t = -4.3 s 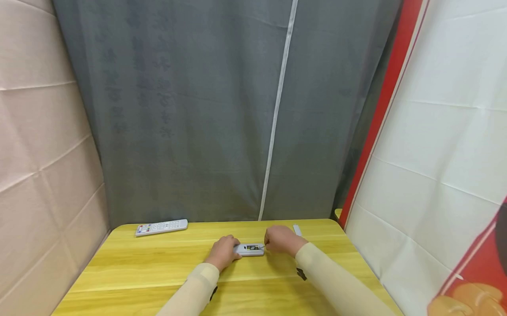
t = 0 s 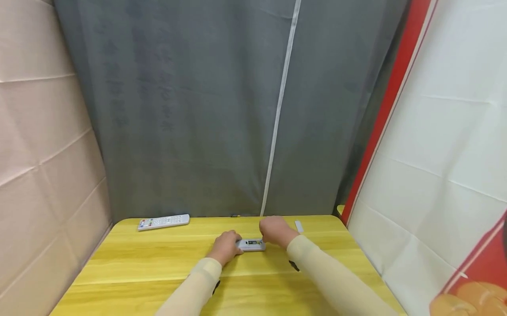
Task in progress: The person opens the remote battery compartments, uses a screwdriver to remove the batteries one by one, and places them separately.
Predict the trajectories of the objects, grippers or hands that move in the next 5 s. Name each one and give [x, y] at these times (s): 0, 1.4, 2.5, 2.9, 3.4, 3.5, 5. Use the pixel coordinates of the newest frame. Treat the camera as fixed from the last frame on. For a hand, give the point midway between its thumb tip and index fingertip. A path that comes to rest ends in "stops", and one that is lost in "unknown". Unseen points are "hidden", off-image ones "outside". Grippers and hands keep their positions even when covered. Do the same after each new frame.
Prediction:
yellow-handled screwdriver: hidden hidden [285, 236] [304, 243] [314, 246] [315, 246] [313, 251]
black and gold battery: [255, 242] hidden [223, 287] stops

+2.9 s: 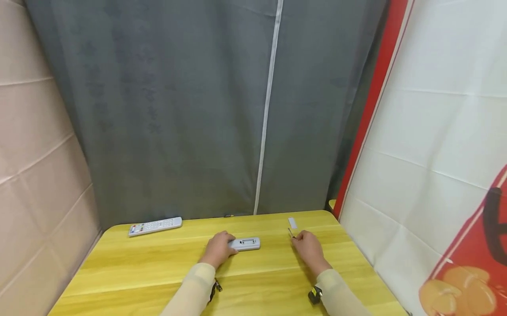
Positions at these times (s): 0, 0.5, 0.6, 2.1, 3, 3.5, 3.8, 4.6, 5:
yellow-handled screwdriver: [296, 240] [307, 242] [307, 242] [306, 247] hidden hidden [309, 252] stops
left hand: [236, 247] [235, 247] [235, 248] [235, 248] [221, 239] [219, 241] [220, 249] [195, 249] [170, 239]
right hand: [294, 243] [307, 247] [307, 247] [306, 252] [286, 241] [273, 242] [260, 248] [255, 255] [254, 257]

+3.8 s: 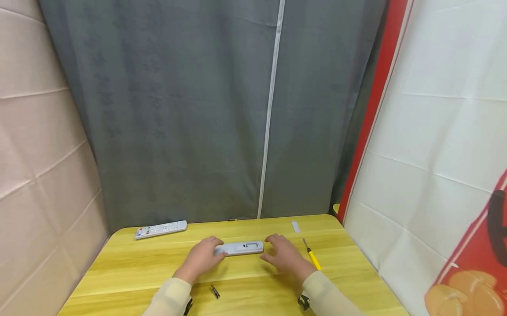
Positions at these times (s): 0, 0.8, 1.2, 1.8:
left hand: [223, 252] [199, 251] [175, 241] [157, 230]
right hand: [263, 251] [258, 258] stops

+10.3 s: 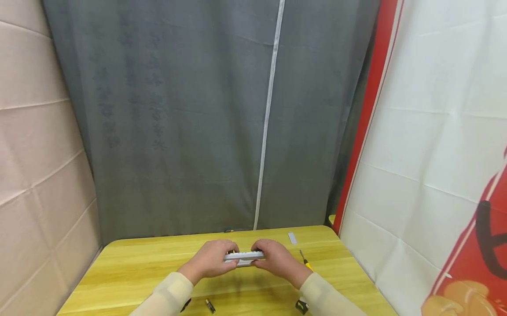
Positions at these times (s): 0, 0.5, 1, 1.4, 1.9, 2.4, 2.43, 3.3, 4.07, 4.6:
left hand: [236, 262] [236, 265] [235, 268] [235, 269] [235, 272] [235, 273] [234, 273] [236, 273] [240, 268] [238, 266]
right hand: [252, 261] [253, 263] [252, 269] [252, 272] [251, 272] [249, 270] [249, 270] [249, 270] [249, 268] [246, 264]

